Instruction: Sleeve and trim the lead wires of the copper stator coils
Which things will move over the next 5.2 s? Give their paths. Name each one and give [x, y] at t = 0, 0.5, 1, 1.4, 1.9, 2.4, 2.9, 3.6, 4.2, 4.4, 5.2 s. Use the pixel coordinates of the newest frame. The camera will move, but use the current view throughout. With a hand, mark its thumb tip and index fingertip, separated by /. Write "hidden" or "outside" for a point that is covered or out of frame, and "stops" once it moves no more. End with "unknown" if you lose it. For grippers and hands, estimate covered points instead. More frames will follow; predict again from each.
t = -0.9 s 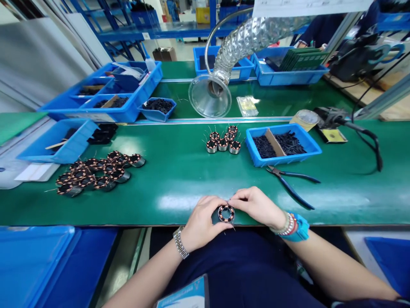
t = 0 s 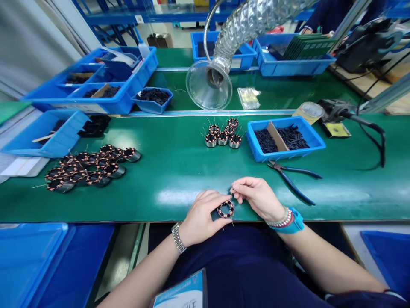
copper stator coil: [225, 209] [225, 210] [225, 210] [225, 210] [225, 209] [224, 209] [223, 215] [223, 222] [223, 212] [222, 204] [217, 200]
left hand: [232, 221]/[234, 199] [232, 221]/[234, 199] [233, 222]/[233, 200] [232, 221]/[233, 199] [233, 222]/[233, 200] [228, 220]/[226, 198] [231, 230]/[229, 207] [221, 227]/[232, 213] [227, 224]/[228, 204] [227, 214]/[224, 196] [205, 203]/[209, 193]
right hand: [234, 188]/[232, 188] [233, 188]/[232, 190] [233, 196]/[230, 197] [233, 195]/[229, 196] [234, 198]/[228, 198] [228, 197]/[230, 202] [234, 208]/[236, 213] [234, 212]/[238, 219] [237, 207]/[235, 211] [236, 206]/[230, 206] [230, 211]/[226, 188]

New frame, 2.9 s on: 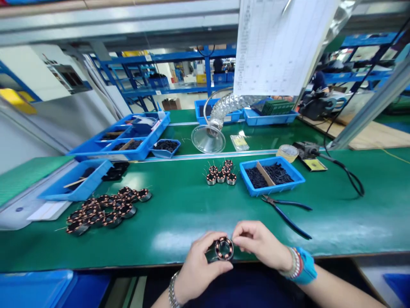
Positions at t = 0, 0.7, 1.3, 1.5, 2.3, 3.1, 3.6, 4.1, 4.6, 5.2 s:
copper stator coil: [224, 249] [224, 256] [225, 247] [223, 239] [219, 236] [225, 234] stops
left hand: [232, 264]/[230, 241] [223, 263]/[232, 246] [229, 261]/[228, 238] [229, 251]/[225, 231] [208, 240]/[211, 229] [210, 227]/[209, 235] [209, 227]/[208, 232] [214, 240]/[217, 238] [209, 235]/[209, 238] [212, 240]/[212, 242]
right hand: [233, 241]/[235, 247] [233, 245]/[238, 254] [236, 240]/[235, 246] [236, 239]/[231, 240] [232, 247]/[226, 223] [223, 245]/[220, 228] [224, 245]/[220, 228] [224, 244]/[221, 227] [223, 244]/[223, 230] [222, 245]/[225, 232]

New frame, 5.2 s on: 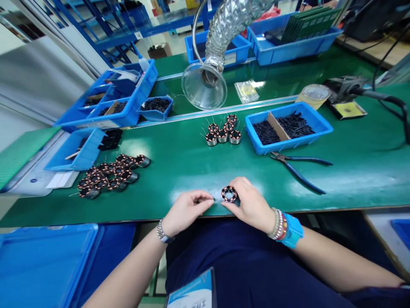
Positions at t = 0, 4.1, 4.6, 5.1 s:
copper stator coil: [229, 194] [231, 166] stops
right hand: [224, 203]/[227, 192] [249, 186]/[247, 183] [258, 187]/[256, 184] [295, 168]/[304, 155]

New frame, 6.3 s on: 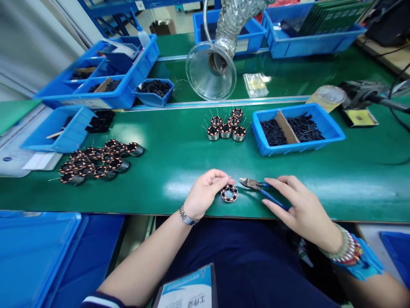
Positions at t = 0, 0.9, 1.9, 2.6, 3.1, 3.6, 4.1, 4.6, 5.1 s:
blue-handled cutting pliers: [261, 187] [252, 185] [297, 168] stops
copper stator coil: [229, 193] [229, 194] [229, 193] [228, 140] stops
copper stator coil: [135, 150] [135, 150] [135, 150] [133, 150] [220, 198] [225, 201] stops
small black wire sleeve: hidden hidden hidden hidden hidden hidden [237, 193] [235, 185] [234, 185]
left hand: [229, 177]/[229, 178] [230, 179]/[230, 181] [222, 188]/[222, 186] [149, 155]/[137, 150] [223, 207]/[224, 201] [230, 212]/[229, 192] [234, 213]/[233, 194] [234, 213]/[236, 191] [233, 212]/[236, 192]
right hand: [268, 201]/[266, 180] [259, 197]/[257, 178] [287, 184]/[288, 169] [243, 148]/[237, 139] [270, 132]/[268, 128] [269, 127]/[271, 129] [241, 195]/[238, 199] [241, 181]/[241, 185] [239, 183]/[240, 185]

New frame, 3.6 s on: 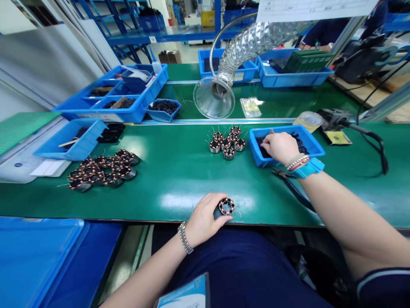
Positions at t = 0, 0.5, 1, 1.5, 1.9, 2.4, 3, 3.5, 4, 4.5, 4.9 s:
copper stator coil: [226, 206] [227, 206] [227, 206] [228, 207] [228, 207] [228, 207] [229, 207] [229, 207] [227, 205] [225, 208] [226, 216]
left hand: [231, 218]/[229, 199] [234, 219]/[233, 201] [234, 218]/[235, 198] [233, 217]/[236, 199] [233, 218]/[236, 200] [234, 218]/[235, 200] [234, 218]/[234, 200] [233, 218]/[235, 200] [231, 217]/[229, 198] [229, 212]/[231, 201] [234, 233]/[234, 207]
right hand: [263, 143]/[265, 145] [240, 202]/[238, 206] [240, 189]/[240, 192] [238, 190]/[239, 193] [238, 190]/[239, 193] [237, 197]/[234, 197] [238, 196]/[235, 198] [236, 200]/[235, 202] [235, 198]/[231, 200] [236, 199]/[234, 204] [244, 213]/[237, 211]

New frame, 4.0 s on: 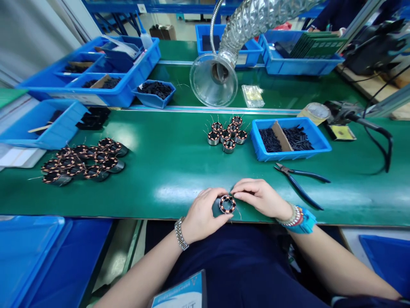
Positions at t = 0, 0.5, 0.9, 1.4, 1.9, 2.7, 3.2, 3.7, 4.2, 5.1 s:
copper stator coil: [227, 204] [224, 206] [226, 217] [228, 224] [225, 213] [223, 203] [223, 196] [225, 197] [230, 198] [235, 198]
left hand: [230, 215]/[228, 195] [228, 210]/[230, 198] [234, 235]/[234, 206] [226, 227]/[238, 218] [222, 213]/[232, 205] [230, 211]/[225, 195] [219, 206]/[219, 184] [216, 193]/[215, 196] [221, 206]/[221, 205] [209, 196]/[206, 201]
right hand: [235, 195]/[231, 197] [236, 197]/[234, 202] [246, 213]/[238, 211] [247, 222]/[241, 222] [244, 208]/[240, 207] [237, 206]/[227, 201] [240, 206]/[236, 187] [223, 208]/[219, 192] [224, 206]/[228, 193] [226, 203]/[234, 194]

